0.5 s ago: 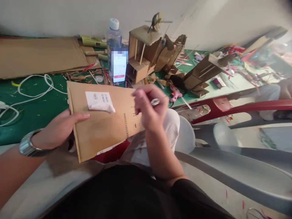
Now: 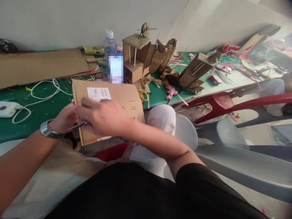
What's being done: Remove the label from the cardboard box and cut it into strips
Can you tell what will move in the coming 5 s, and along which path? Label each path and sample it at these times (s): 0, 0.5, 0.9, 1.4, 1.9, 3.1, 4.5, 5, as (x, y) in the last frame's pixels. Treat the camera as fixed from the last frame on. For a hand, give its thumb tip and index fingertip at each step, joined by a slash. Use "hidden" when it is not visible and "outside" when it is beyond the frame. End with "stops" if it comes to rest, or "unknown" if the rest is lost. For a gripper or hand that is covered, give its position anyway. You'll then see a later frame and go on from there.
flattened brown cardboard box: (112, 103) (111, 112) (110, 120) (118, 125) (118, 124) (121, 123) (120, 119) (117, 124)
white paper shipping label: (99, 94) (96, 96) (96, 104) (103, 109) (104, 108) (108, 106) (104, 105) (102, 107)
red-handled utility knife: (81, 125) (103, 107) (112, 108) (114, 112) (115, 109) (118, 105) (110, 109) (113, 110)
right hand: (80, 119)/(79, 113) (98, 108)/(98, 102) (103, 113)/(107, 114) (107, 117)/(108, 116) (108, 114)/(116, 114) (111, 109)/(116, 110) (108, 111)/(110, 110) (109, 112)/(113, 115)

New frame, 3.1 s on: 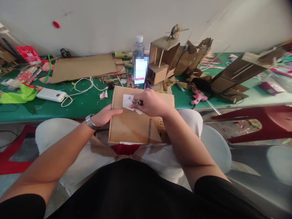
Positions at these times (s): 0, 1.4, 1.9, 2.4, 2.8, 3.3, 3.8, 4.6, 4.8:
flattened brown cardboard box: (139, 120) (138, 117) (135, 120) (134, 123) (134, 123) (138, 121) (140, 121) stops
white paper shipping label: (129, 102) (127, 101) (125, 102) (121, 106) (121, 107) (125, 107) (127, 106) stops
red-handled utility knife: (138, 103) (131, 106) (133, 106) (131, 111) (131, 109) (134, 104) (136, 101) (138, 101) (138, 101)
right hand: (132, 106)/(136, 107) (128, 107)/(130, 107) (130, 108)/(132, 111) (126, 118)/(126, 114) (123, 112)/(126, 113) (126, 107)/(134, 109) (129, 105)/(137, 107) (129, 104)/(136, 107) (130, 103)/(137, 106)

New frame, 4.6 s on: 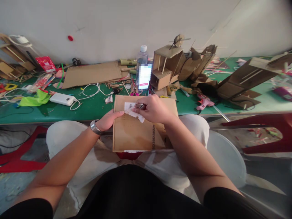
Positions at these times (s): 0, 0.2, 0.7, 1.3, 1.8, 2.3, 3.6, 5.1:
flattened brown cardboard box: (145, 125) (145, 125) (145, 124) (146, 123) (147, 122) (147, 121) (141, 134) (131, 102)
white paper shipping label: (131, 110) (131, 110) (131, 109) (131, 108) (131, 107) (131, 105) (129, 120) (119, 109)
red-handled utility knife: (142, 106) (142, 106) (143, 105) (144, 105) (145, 104) (146, 105) (144, 112) (127, 117)
left hand: (126, 111)/(131, 108) (126, 111)/(130, 107) (125, 111)/(130, 107) (125, 111)/(130, 107) (125, 110)/(130, 105) (125, 111)/(129, 104) (126, 124)/(124, 127) (116, 109)/(114, 115)
right hand: (133, 109)/(140, 111) (134, 108)/(140, 111) (134, 107)/(138, 110) (135, 106)/(137, 109) (136, 105)/(138, 107) (138, 104)/(137, 106) (132, 126)/(134, 114) (124, 121)/(120, 120)

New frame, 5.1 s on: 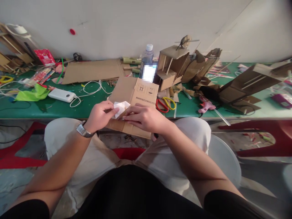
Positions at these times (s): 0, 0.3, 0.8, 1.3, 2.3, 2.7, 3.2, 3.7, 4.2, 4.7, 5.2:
flattened brown cardboard box: (135, 102) (131, 101) (129, 100) (127, 98) stops
red-handled utility knife: (130, 117) (129, 118) (129, 116) (129, 115) (132, 115) (132, 114) (133, 113) (134, 111) (136, 108) (138, 103) (133, 117)
left hand: (119, 109)/(116, 114) (119, 108)/(116, 114) (119, 108)/(114, 114) (119, 107)/(113, 114) (118, 106)/(113, 114) (117, 106)/(112, 114) (117, 107)/(112, 114) stops
right hand: (127, 121)/(122, 120) (128, 121)/(124, 120) (129, 119)/(124, 119) (129, 118)/(124, 118) (129, 116)/(125, 116) (130, 115)/(126, 115) (131, 114)/(127, 113) (132, 111)/(128, 112) (136, 107)/(132, 107) (138, 103)/(134, 103) (132, 116)/(128, 116)

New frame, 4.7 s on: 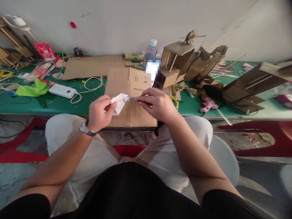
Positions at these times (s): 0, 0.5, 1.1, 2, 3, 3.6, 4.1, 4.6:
flattened brown cardboard box: (130, 96) (129, 94) (129, 93) (127, 93) (125, 89) (138, 96) (140, 94) (146, 85)
white paper shipping label: (120, 102) (121, 103) (121, 102) (120, 103) (119, 100) (124, 110) (127, 108) (130, 105)
red-handled utility knife: (140, 100) (135, 115) (134, 113) (134, 115) (141, 102) (138, 116) (148, 109) (149, 113)
left hand: (117, 103)/(111, 112) (117, 103)/(111, 111) (118, 103)/(113, 109) (116, 102)/(113, 108) (113, 101)/(114, 106) (125, 114)/(122, 111) (127, 131)/(122, 111) (129, 118)/(125, 96)
right hand: (141, 101)/(136, 100) (135, 113)/(130, 113) (131, 113)/(127, 114) (132, 114)/(127, 115) (136, 103)/(135, 94) (130, 112)/(135, 115) (138, 110)/(144, 111) (138, 108)/(144, 112)

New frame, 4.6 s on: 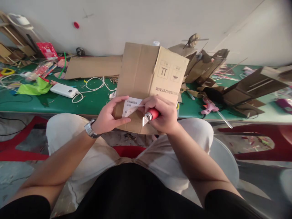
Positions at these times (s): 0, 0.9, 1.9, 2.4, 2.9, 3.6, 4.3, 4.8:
flattened brown cardboard box: (149, 86) (148, 95) (148, 93) (149, 88) (144, 81) (138, 79) (138, 84) (136, 85)
white paper shipping label: (132, 106) (132, 112) (137, 106) (145, 97) (142, 94) (143, 91) (145, 88) (146, 86)
red-handled utility knife: (151, 115) (150, 109) (161, 100) (178, 91) (177, 94) (175, 92) (178, 91) (179, 91)
left hand: (131, 119)/(127, 97) (133, 126)/(134, 105) (135, 124)/(134, 102) (134, 124)/(131, 102) (131, 118)/(125, 93) (133, 120)/(125, 92) (132, 118)/(122, 90) (131, 116)/(121, 89)
right hand: (140, 109)/(147, 113) (136, 114)/(144, 110) (140, 104)/(154, 104) (149, 94)/(164, 96) (150, 97)/(164, 99) (155, 93)/(168, 94) (158, 90)/(170, 92) (158, 91)/(171, 93)

